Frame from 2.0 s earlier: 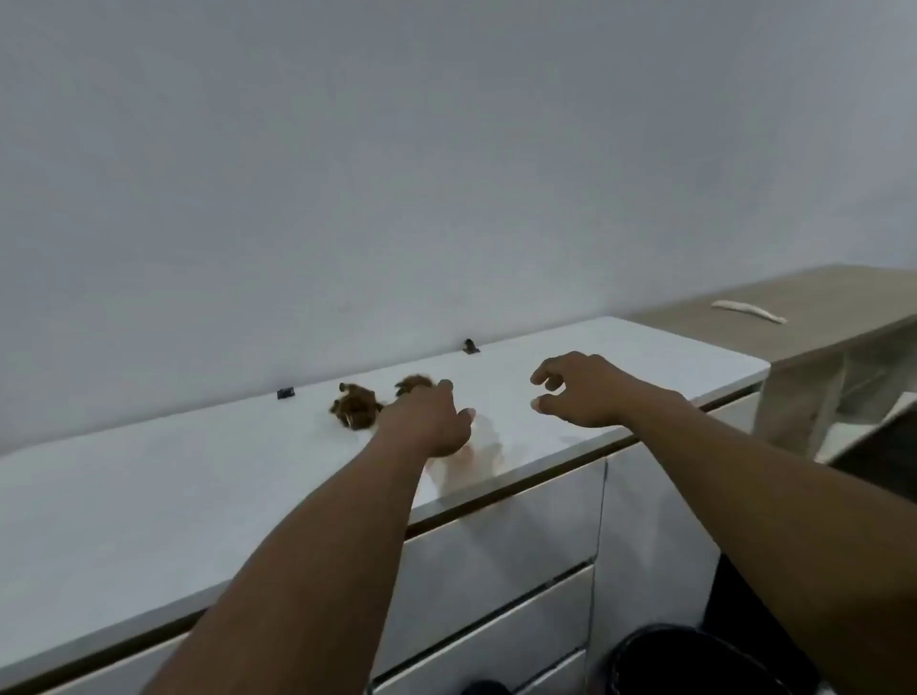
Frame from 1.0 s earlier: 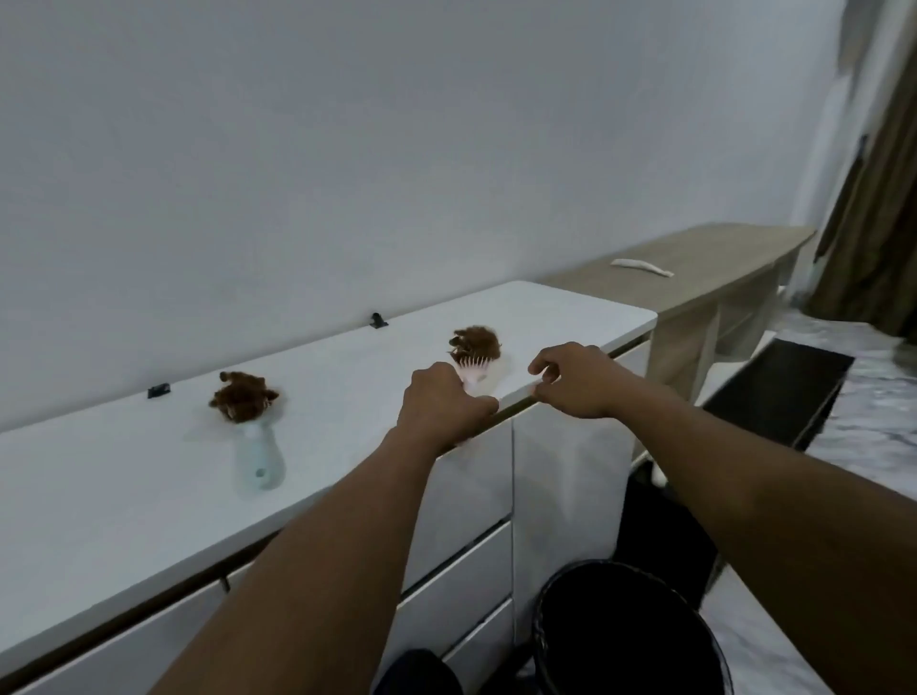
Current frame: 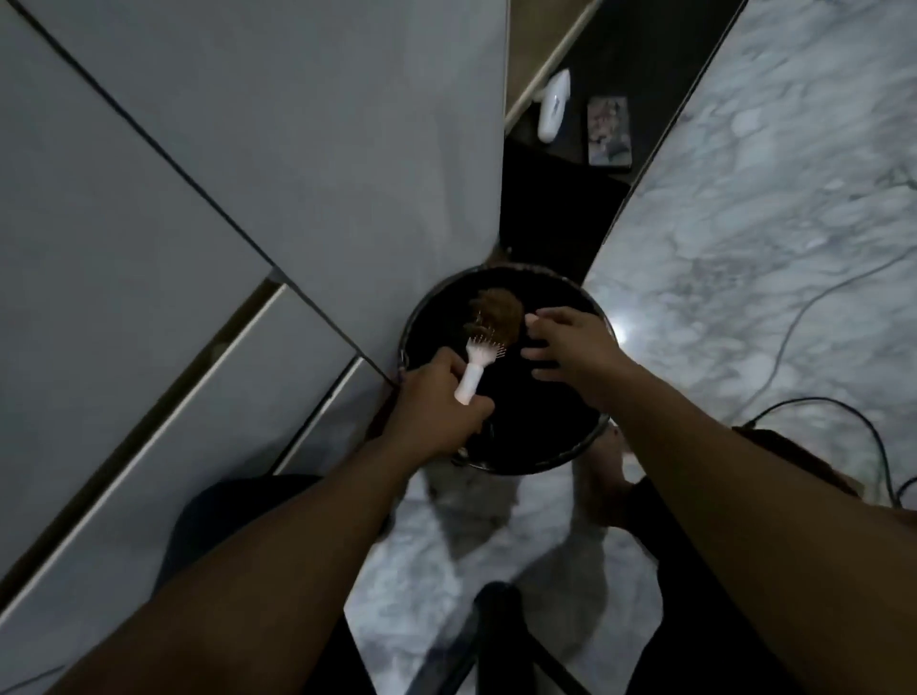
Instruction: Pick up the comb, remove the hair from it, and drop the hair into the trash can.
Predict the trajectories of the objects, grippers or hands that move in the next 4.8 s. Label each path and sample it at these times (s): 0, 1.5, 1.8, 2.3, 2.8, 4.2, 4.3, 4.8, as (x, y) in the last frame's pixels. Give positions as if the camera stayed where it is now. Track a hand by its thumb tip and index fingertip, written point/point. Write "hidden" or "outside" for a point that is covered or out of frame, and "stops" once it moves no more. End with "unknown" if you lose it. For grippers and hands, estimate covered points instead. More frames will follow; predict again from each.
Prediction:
pink hairbrush: (477, 364) (478, 350) (482, 347) (476, 345) (471, 339) stops
brown hair clump: (496, 312) (498, 311) (500, 317) (490, 307) (491, 305) (500, 293) stops
left hand: (486, 403)/(464, 385) (488, 352)/(478, 369) (490, 353)/(480, 367) (487, 350)/(475, 363) (482, 342)/(469, 354) (492, 344)/(480, 348) stops
right hand: (527, 318)/(533, 317) (507, 296)/(518, 298) (516, 309)/(516, 314) (494, 314)/(501, 304) (518, 315)/(510, 309) (492, 309)/(504, 301) (494, 309)/(503, 303) (517, 298)/(511, 308)

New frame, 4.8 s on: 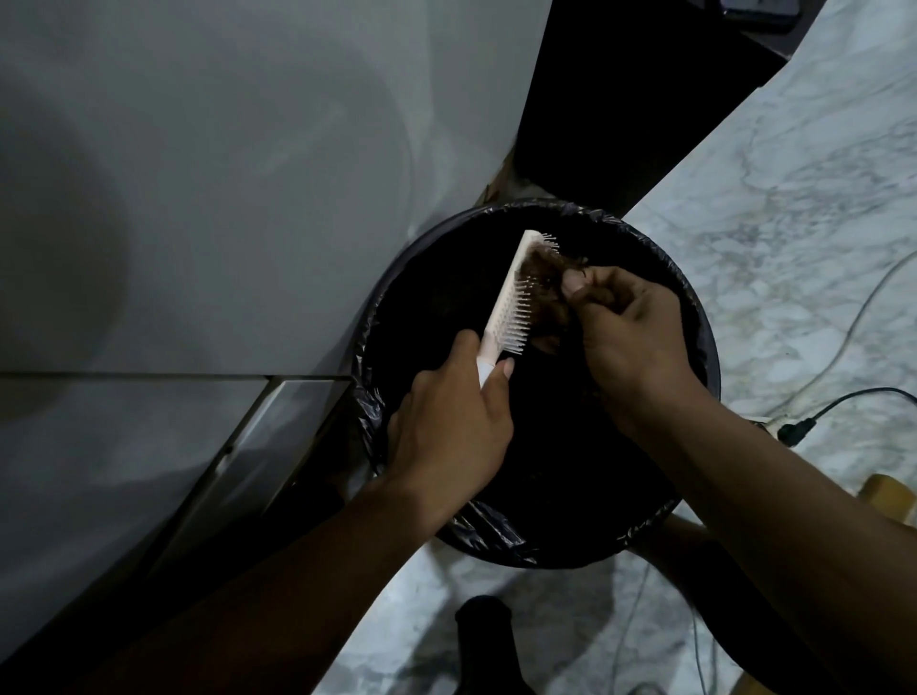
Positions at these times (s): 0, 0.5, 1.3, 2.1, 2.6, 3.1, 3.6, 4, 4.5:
pink hairbrush: (491, 345) (505, 352) (484, 344) (458, 329) (491, 335) (493, 333) (468, 329) (490, 337) (488, 334)
brown hair clump: (550, 287) (568, 295) (554, 284) (572, 288) hidden hidden hidden (489, 283) hidden
left hand: (516, 357)/(492, 370) (525, 367)/(498, 359) (507, 354)/(483, 370) (475, 335)/(449, 363) (503, 350)/(478, 343) (515, 345)/(486, 355) (488, 336)/(457, 365) (512, 348)/(481, 364) (506, 343)/(472, 365)
right hand: (567, 278)/(554, 294) (544, 276)/(553, 268) (551, 279)/(556, 268) (556, 299)/(542, 288) (550, 347)/(575, 273) (557, 288)/(538, 320) (565, 298)/(563, 322) (554, 351)/(515, 319) (534, 311)/(533, 340)

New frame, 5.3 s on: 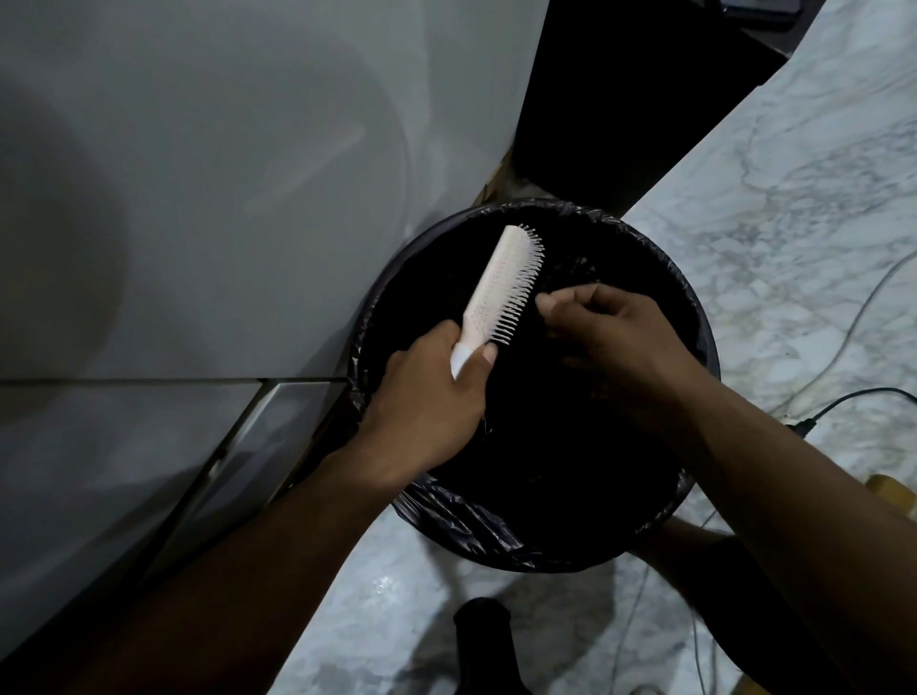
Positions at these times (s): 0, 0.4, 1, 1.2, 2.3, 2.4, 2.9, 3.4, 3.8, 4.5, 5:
pink hairbrush: (471, 338) (509, 369) (501, 368) (511, 372) (511, 375) (505, 372) (505, 375) (509, 377) (481, 358) (503, 372) (467, 361)
left hand: (493, 343)/(472, 372) (532, 377)/(522, 389) (520, 370)/(511, 403) (532, 380)/(525, 407) (530, 382)/(519, 415) (524, 378)/(509, 413) (522, 381)/(512, 414) (527, 381)/(512, 417) (495, 361)/(492, 391) (523, 374)/(515, 402) (482, 362)/(475, 388)
right hand: (539, 301)/(539, 310) (550, 292)/(557, 314) (529, 309)/(548, 274) (548, 290)/(563, 291) (571, 283)/(569, 307) (583, 277)/(573, 305) (549, 303)/(557, 291) (631, 270)/(607, 296) (639, 265)/(590, 311) (559, 291)/(562, 302) (626, 260)/(599, 335)

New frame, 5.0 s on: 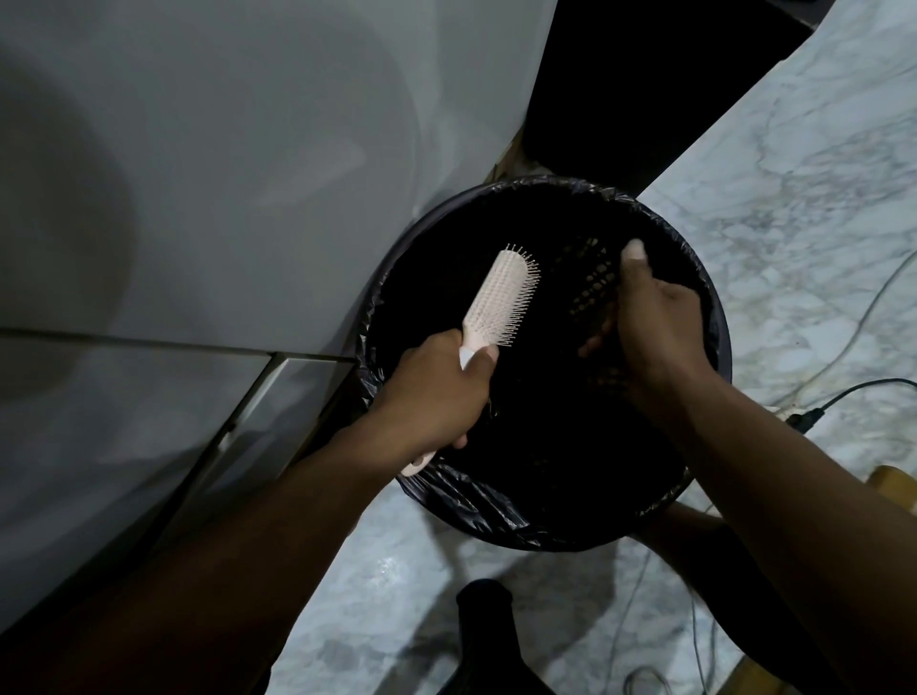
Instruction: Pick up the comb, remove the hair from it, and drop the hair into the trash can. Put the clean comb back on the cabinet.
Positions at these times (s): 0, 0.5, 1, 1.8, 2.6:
pink hairbrush: (476, 340) (502, 347) (476, 339) (445, 341) hidden
left hand: (491, 341)/(483, 368) (522, 348)/(509, 362) (491, 343)/(489, 361) (515, 382)/(449, 439) unknown
right hand: (640, 239)/(610, 314) (528, 284)/(558, 355) (556, 308)/(558, 314) (663, 279)/(661, 213) unknown

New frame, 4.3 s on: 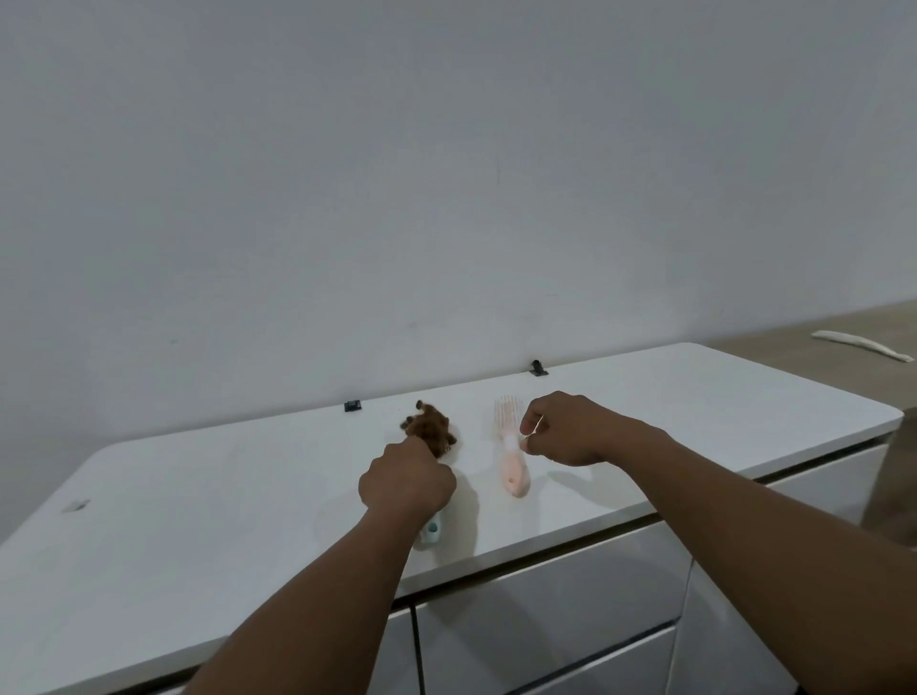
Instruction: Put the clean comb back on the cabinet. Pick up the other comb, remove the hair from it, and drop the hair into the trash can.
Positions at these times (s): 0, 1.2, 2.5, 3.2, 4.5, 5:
mint green hairbrush: (428, 483) (842, 671) outside outside outside outside
brown hair clump: (428, 428) (867, 604) outside outside outside outside
left hand: (430, 468)/(421, 466) (866, 677)/(826, 675) outside outside outside outside
right hand: (522, 442)/(523, 433) (887, 601)/(887, 612) outside outside outside outside

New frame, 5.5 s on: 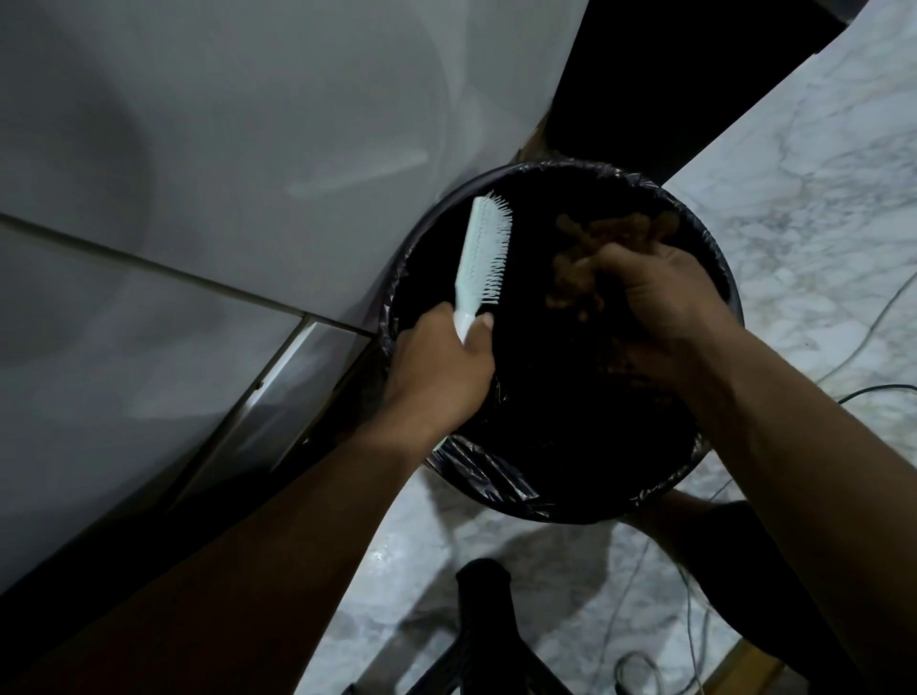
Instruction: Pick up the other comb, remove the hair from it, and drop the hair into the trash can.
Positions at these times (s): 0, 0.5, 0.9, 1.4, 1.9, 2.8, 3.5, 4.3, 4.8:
mint green hairbrush: (466, 308) (485, 318) (511, 329) (516, 325) (529, 345) (515, 336) (519, 341) (512, 333) (504, 336)
left hand: (488, 308)/(475, 339) (500, 328)/(478, 354) (524, 340)/(501, 371) (534, 337)/(516, 371) (539, 359)/(524, 388) (529, 348)/(509, 380) (538, 355)/(516, 388) (527, 347)/(508, 380) (521, 350)/(508, 380)
right hand: (579, 271)/(573, 257) (554, 331)/(566, 301) (543, 266)/(544, 286) (577, 256)/(565, 282) (543, 248)/(578, 231) (665, 225)/(612, 275) (580, 245)/(568, 316) (560, 257)/(556, 271) (503, 285)/(527, 241)

